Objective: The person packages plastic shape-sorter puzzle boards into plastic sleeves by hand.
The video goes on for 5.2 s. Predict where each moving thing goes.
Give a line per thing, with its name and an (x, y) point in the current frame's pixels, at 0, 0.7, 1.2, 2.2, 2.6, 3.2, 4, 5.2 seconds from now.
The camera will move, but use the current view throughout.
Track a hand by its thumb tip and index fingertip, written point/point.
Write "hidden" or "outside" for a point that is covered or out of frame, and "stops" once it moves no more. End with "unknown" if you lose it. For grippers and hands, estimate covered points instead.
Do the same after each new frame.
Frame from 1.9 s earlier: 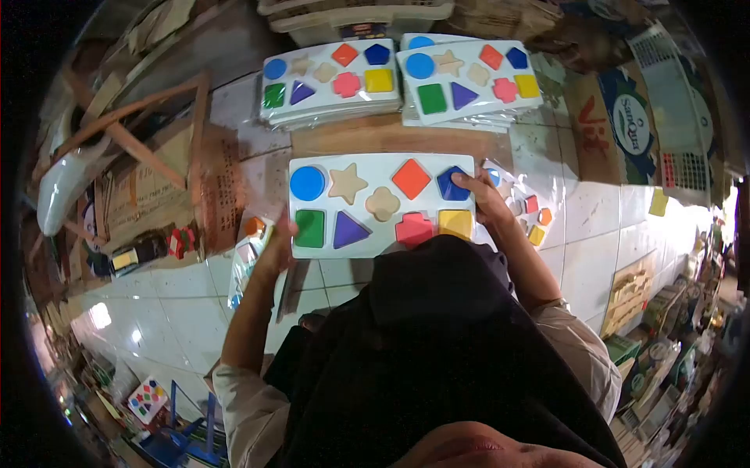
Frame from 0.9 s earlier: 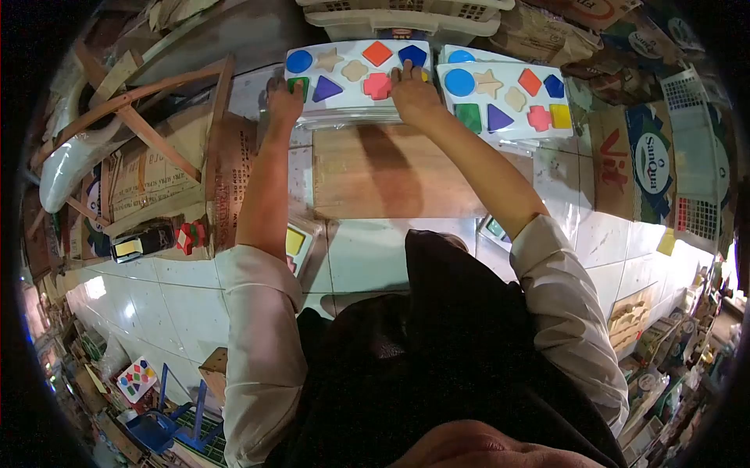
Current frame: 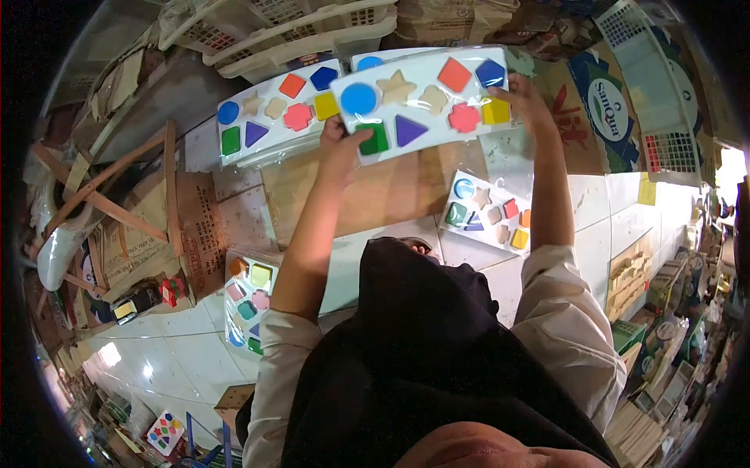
white shape puzzle board with blue pentagon: (424, 102) (378, 249) (292, 183) (276, 108) (277, 106) (277, 106) hidden hidden
white shape puzzle board with blue pentagon: (404, 54) (404, 54) (404, 54) (404, 54) (429, 83) (385, 210) (270, 110) (271, 104)
left hand: (366, 126)/(357, 116) (330, 254)/(318, 225) (234, 184)/(233, 184) (246, 156)/(213, 117) (391, 130)/(369, 110) (264, 166)/(284, 128) (228, 152)/(205, 134) (382, 126)/(372, 124)
right hand: (491, 87)/(495, 82) (440, 228)/(441, 203) (361, 159)/(353, 113) (384, 94)/(378, 60) (481, 77)/(490, 80) (464, 166)/(472, 124) (334, 114)/(339, 65) (485, 84)/(485, 91)

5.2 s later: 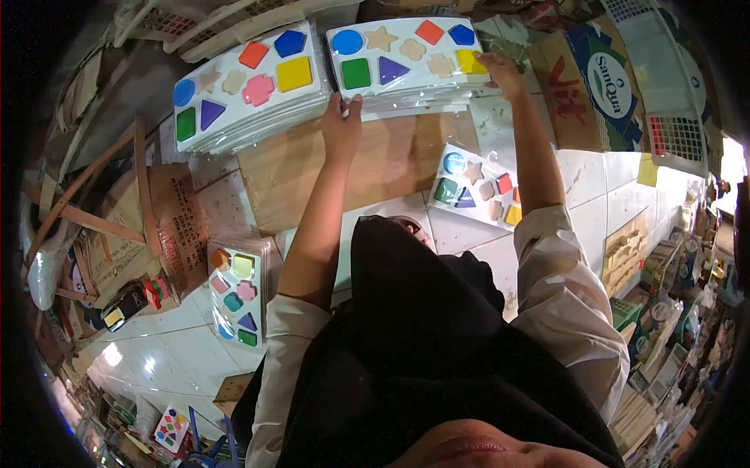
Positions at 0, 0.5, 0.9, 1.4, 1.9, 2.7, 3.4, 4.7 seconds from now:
sleeved shape puzzle board with plain wooden cross: (408, 54) (408, 48) (404, 44) (412, 61) (397, 200) (371, 191) stops
white shape puzzle board with orange pentagon: hidden hidden hidden hidden (406, 63) (413, 54) (426, 104) (363, 233)
left hand: (361, 99)/(350, 98) (348, 91)/(351, 93) (357, 77)/(364, 78) (331, 97)/(335, 103) (344, 212)/(335, 192) (339, 179)/(314, 161) (338, 152)/(333, 141) (287, 230)/(282, 212)
right hand: (476, 52)/(477, 59) (473, 47)/(478, 54) (469, 44)/(471, 52) (480, 71)/(476, 65) (454, 207)/(450, 193) (480, 75)/(476, 71) (500, 128)/(501, 126) (424, 204)/(433, 194)

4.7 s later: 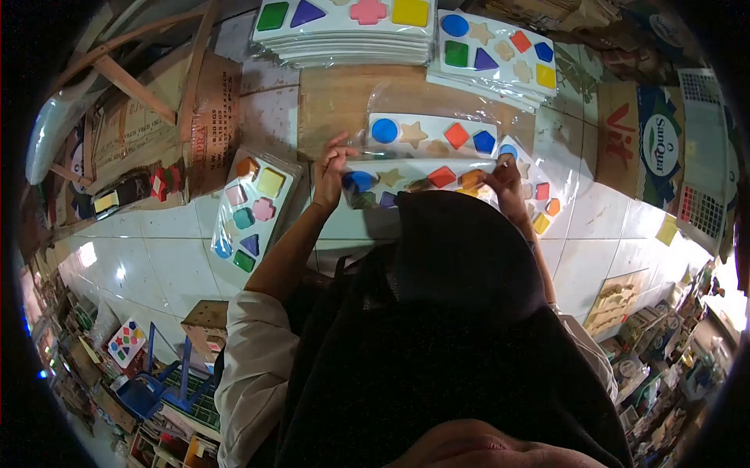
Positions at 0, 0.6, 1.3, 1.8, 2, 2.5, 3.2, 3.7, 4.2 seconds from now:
sleeved shape puzzle board with plain wooden cross: (434, 143) (434, 143) (434, 143) (434, 143) (434, 143) (434, 143) (433, 136) (424, 171) (401, 194)
white shape puzzle board with orange pentagon: (416, 185) (367, 106) (338, 5) outside outside outside (336, 13) stops
left hand: (341, 156)/(341, 136) (279, 81)/(276, 84) (278, 50)/outside (270, 44)/(256, 5) (270, 38)/(256, 4) (275, 45)/(258, 11) (377, 132)/(370, 128) (371, 156)/(372, 148) (335, 154)/(338, 163)
right hand: (483, 178)/(494, 172) (463, 69)/(469, 63) (412, 45)/outside (413, 44)/(429, 5) (412, 42)/(425, 6) (417, 38)/(426, 2) (485, 150)/(500, 151) (477, 173)/(480, 162) (472, 165)/(468, 169)

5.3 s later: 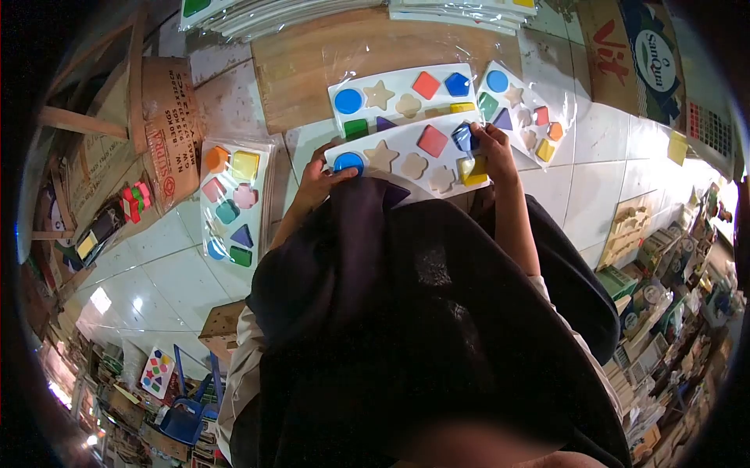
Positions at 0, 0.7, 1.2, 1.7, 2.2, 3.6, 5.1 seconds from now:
sleeved shape puzzle board with plain wooden cross: (408, 161) (405, 116) (391, 143) (387, 147) (336, 74) (360, 66) (360, 66)
sleeved white shape puzzle board: (404, 103) (404, 103) (377, 127) (355, 133) (328, 80) hidden hidden
bunch of sleeved shape puzzle boards: (469, 5) (469, 5) (469, 5) (469, 5) (469, 5) outside (532, 129)
left hand: (352, 171)/(342, 149) (359, 112)/(339, 108) (343, 156)/(318, 106) (337, 153)/(320, 130) (284, 68)/(270, 77) outside (449, 149)/(443, 134)
right hand: (475, 124)/(469, 129) (459, 90)/(473, 94) (454, 136)/(455, 90) (449, 128)/(448, 102) (378, 45)/(405, 31) outside/(529, 1) (526, 166)/(533, 136)

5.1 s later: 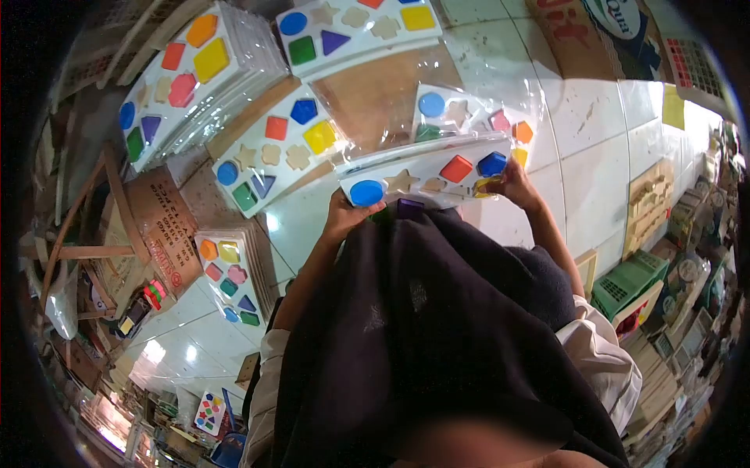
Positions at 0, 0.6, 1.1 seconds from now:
bunch of sleeved shape puzzle boards: (428, 178) (427, 202) (431, 202)
left hand: (380, 206)/(375, 189) (345, 176)/(350, 186) (353, 191)/(354, 181)
right hand: (484, 191)/(486, 153) (502, 144)/(497, 155) (527, 158)/(503, 161)

